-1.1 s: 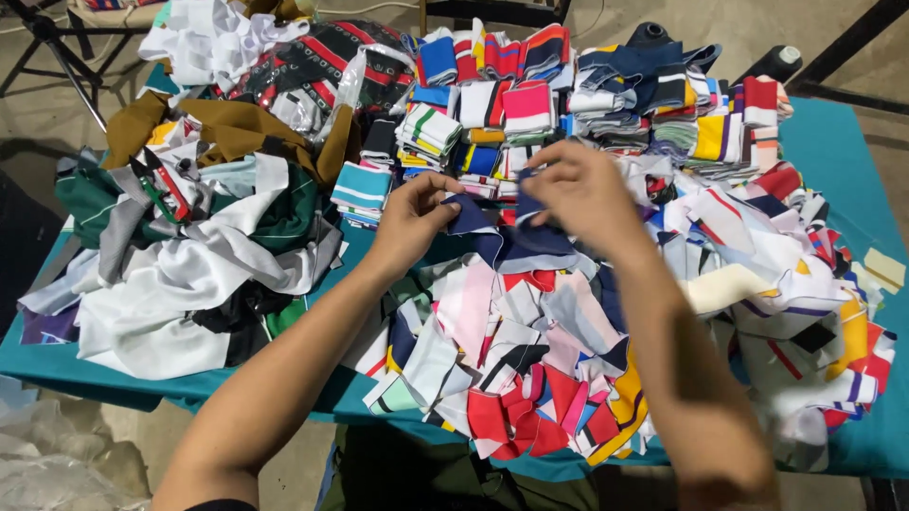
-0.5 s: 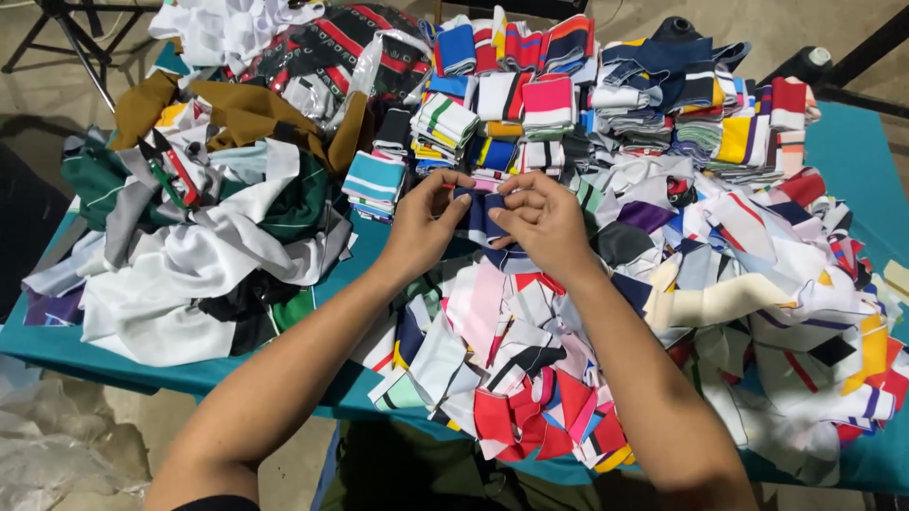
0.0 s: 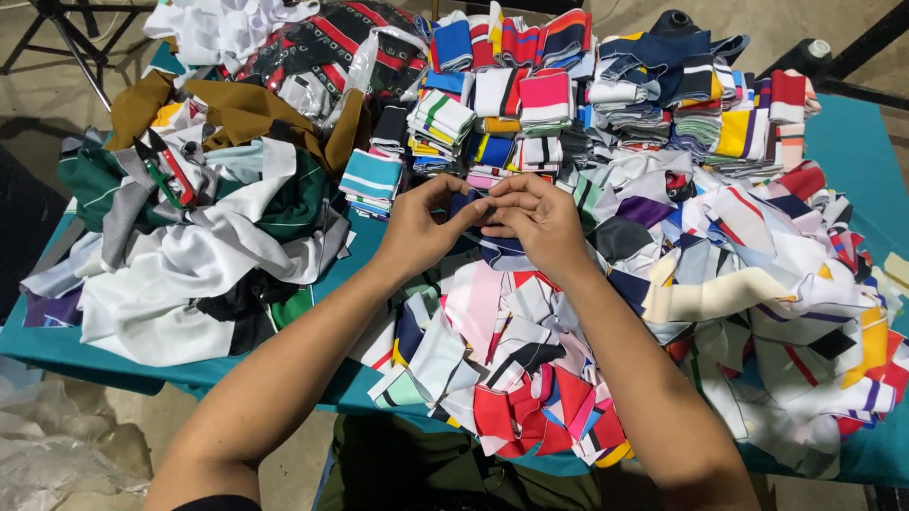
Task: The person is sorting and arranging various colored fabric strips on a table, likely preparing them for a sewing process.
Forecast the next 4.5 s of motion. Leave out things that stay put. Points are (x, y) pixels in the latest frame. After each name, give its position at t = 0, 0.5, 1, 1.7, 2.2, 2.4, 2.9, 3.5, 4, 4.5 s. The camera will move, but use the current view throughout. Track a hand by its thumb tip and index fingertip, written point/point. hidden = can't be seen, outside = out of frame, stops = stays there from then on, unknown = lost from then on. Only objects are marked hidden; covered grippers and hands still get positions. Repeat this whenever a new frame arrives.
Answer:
navy blue fabric strip: (477, 224) (516, 206) (508, 189) (506, 215) (513, 209) (511, 211) (483, 223) stops
left hand: (479, 202)/(475, 194) (496, 181)/(519, 177) (458, 156)/(481, 151) (468, 221)/(484, 180) (464, 214)/(475, 209) (464, 215)/(478, 211) (474, 220)/(481, 215) (475, 212)/(486, 210) (471, 209)/(480, 197) (475, 206)/(477, 205)
right hand: (497, 212)/(493, 193) (505, 218)/(505, 172) (513, 207)/(522, 183) (543, 219)/(531, 200) (570, 194)/(557, 190) (571, 201)/(557, 190) (500, 221)/(490, 201) (495, 229)/(494, 224) (500, 224)/(489, 217) (490, 215)/(488, 207)

